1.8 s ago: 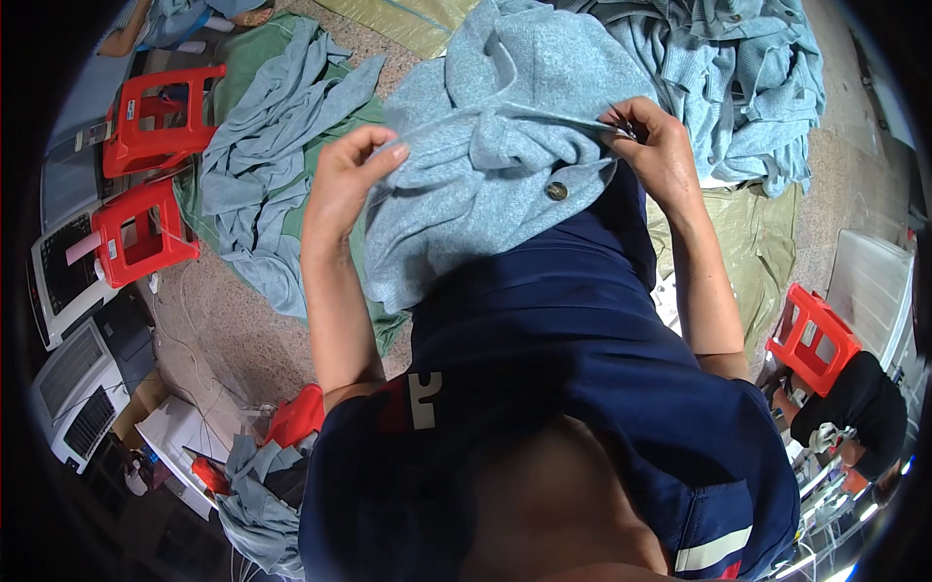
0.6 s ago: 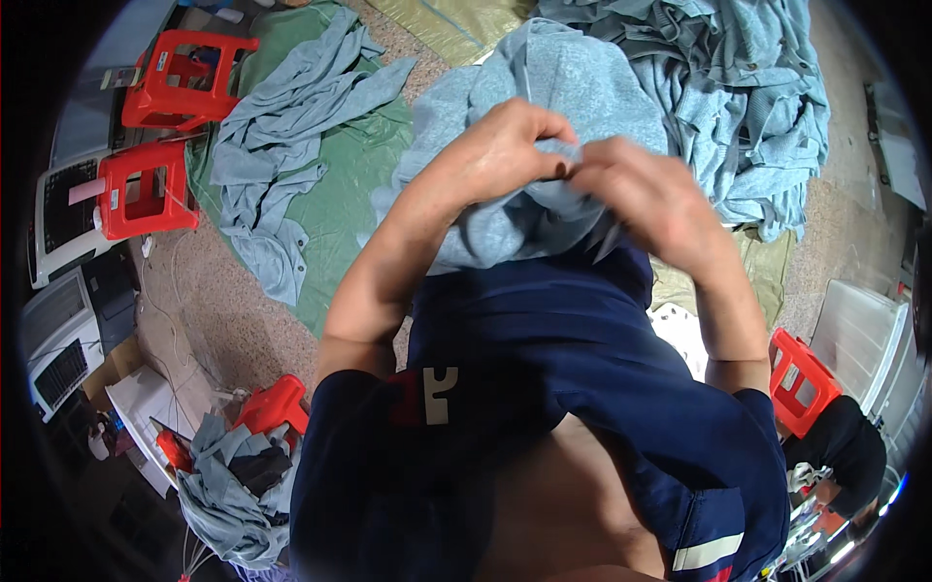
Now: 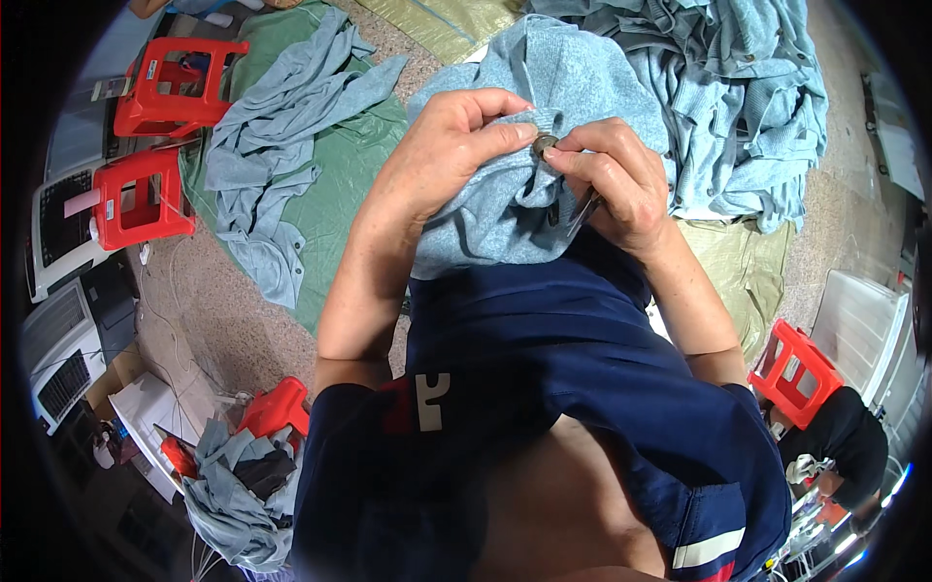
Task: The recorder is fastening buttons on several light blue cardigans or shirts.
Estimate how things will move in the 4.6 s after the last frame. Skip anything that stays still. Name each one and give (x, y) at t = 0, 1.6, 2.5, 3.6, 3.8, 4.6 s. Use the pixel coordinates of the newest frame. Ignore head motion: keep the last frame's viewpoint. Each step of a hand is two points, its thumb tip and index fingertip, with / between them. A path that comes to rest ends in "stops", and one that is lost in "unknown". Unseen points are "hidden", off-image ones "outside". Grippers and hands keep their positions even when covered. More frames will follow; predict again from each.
light blue buttoned cardigan: (532, 145) (503, 149) (528, 113) (521, 104) (521, 91) (521, 102)
small black thread snips: (585, 211) hidden (577, 166) (540, 165) (527, 178) (564, 162)
left hand: (534, 134)/(542, 127) (436, 140)/(430, 140) (503, 149)/(490, 136) (494, 166)/(476, 141) (498, 171)/(491, 142) (513, 172)/(488, 161)
right hand: (570, 166)/(562, 152) (612, 109)/(608, 94) (532, 158)/(524, 133) (516, 167)/(511, 136) (519, 159)/(502, 115) (525, 160)/(536, 156)

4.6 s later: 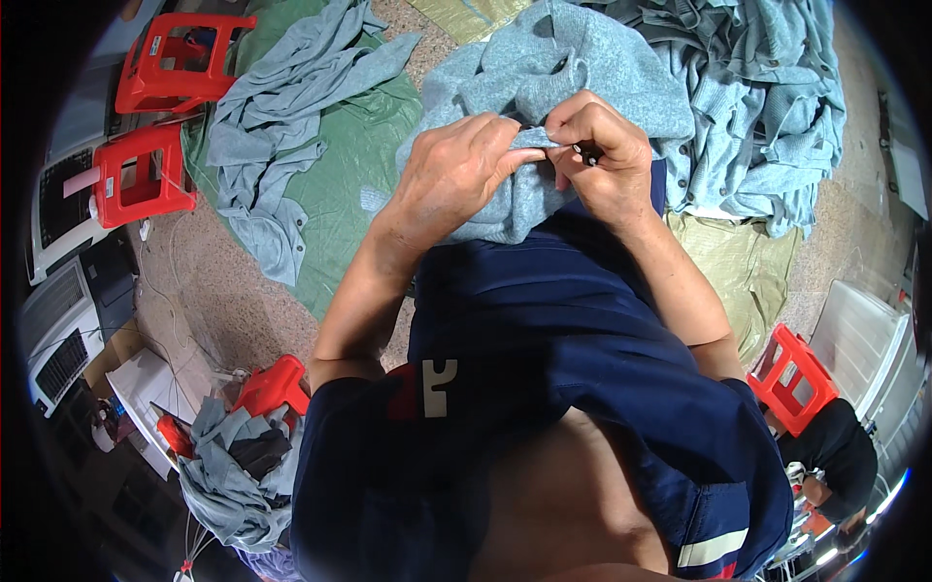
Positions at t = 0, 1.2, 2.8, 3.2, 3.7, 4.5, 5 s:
light blue buttoned cardigan: (546, 87) (519, 131) (540, 97) (533, 97) (536, 96) (572, 79) outside
small black thread snips: (587, 153) (651, 211) (575, 207) hidden hidden hidden hidden
left hand: (533, 159)/(507, 146) (425, 108)/(428, 98) (532, 180)/(527, 150) (533, 185)/(522, 166) (517, 173)/(518, 163) (442, 227)/(420, 236) (365, 150)/(366, 155)
right hand: (545, 148)/(558, 144) (606, 192)/(626, 183) (558, 178)/(547, 162) (558, 174)/(553, 159) (540, 179)/(555, 169) (499, 223)/(467, 181) unknown

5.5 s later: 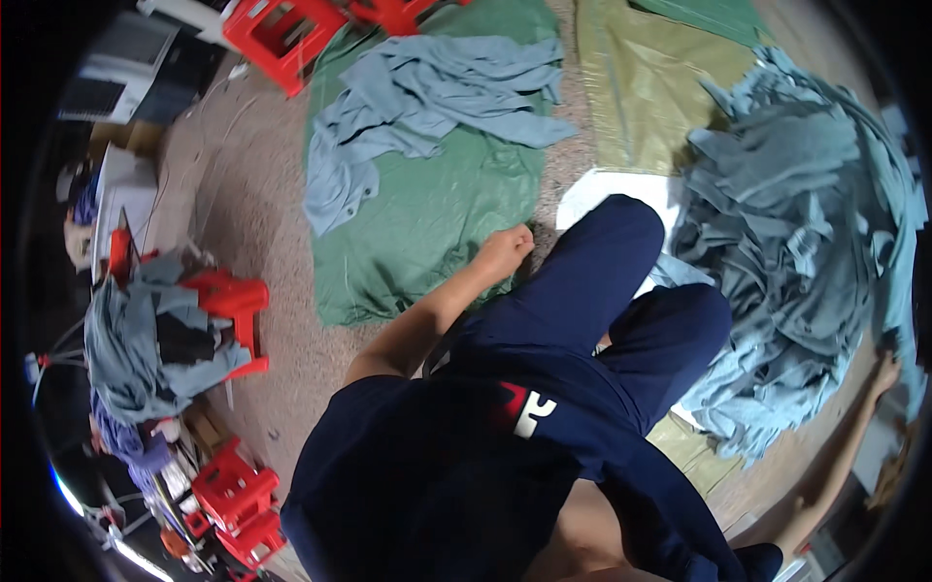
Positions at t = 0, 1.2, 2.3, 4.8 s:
light blue buttoned cardigan: (459, 90) (459, 90) (478, 164) (695, 279)
left hand: (508, 251)/(503, 246) (486, 244)/(483, 238) (494, 319)/(501, 317) unknown
right hand: (866, 316)/(866, 313) (743, 355)/(747, 346) (717, 341)/(721, 333) (861, 491)/(888, 443)

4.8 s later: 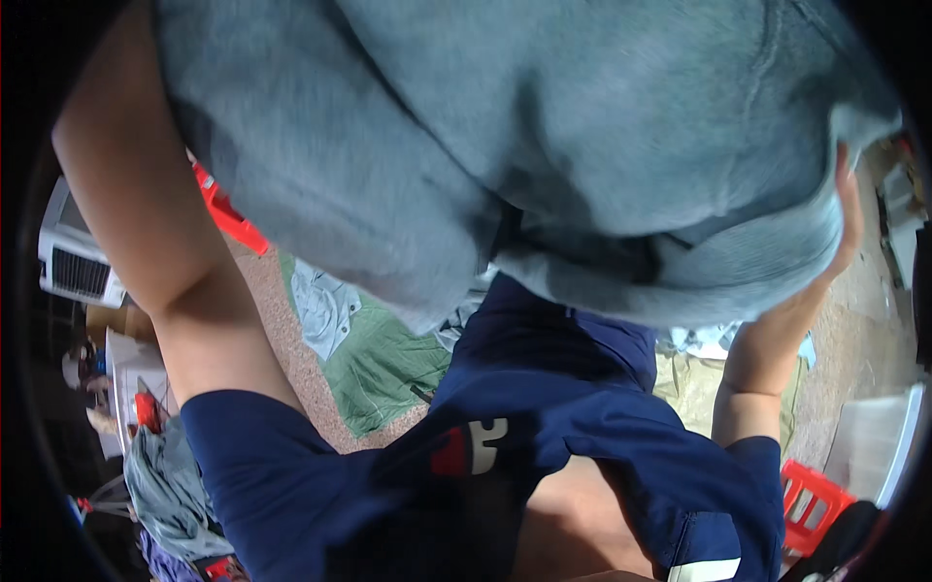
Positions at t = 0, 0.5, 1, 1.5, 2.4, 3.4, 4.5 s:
light blue buttoned cardigan: (510, 153) (592, 272) (608, 280) (635, 263) (609, 274) (590, 258) (596, 248)
right hand: (826, 167)/(792, 109) (661, 254)/(681, 243) (683, 307)/(683, 304) (714, 278)/(712, 270) (640, 314)/(642, 300) (613, 324)/(605, 315) (596, 280)/(601, 273)

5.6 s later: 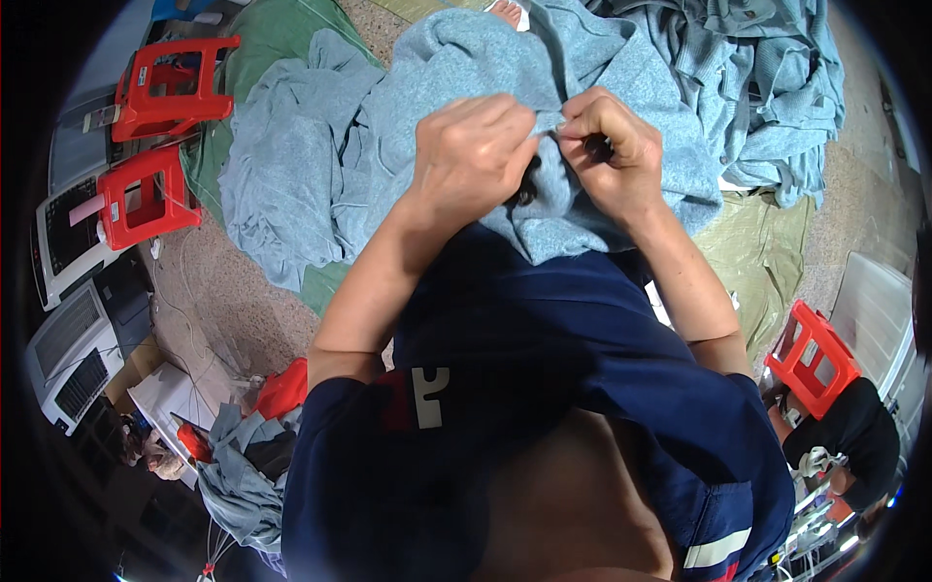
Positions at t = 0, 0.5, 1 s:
left hand: (540, 140)/(522, 127) (481, 147)/(470, 124) (459, 146)/(461, 152)
right hand: (561, 136)/(571, 131) (556, 168)/(528, 154) (530, 174)/(526, 163)

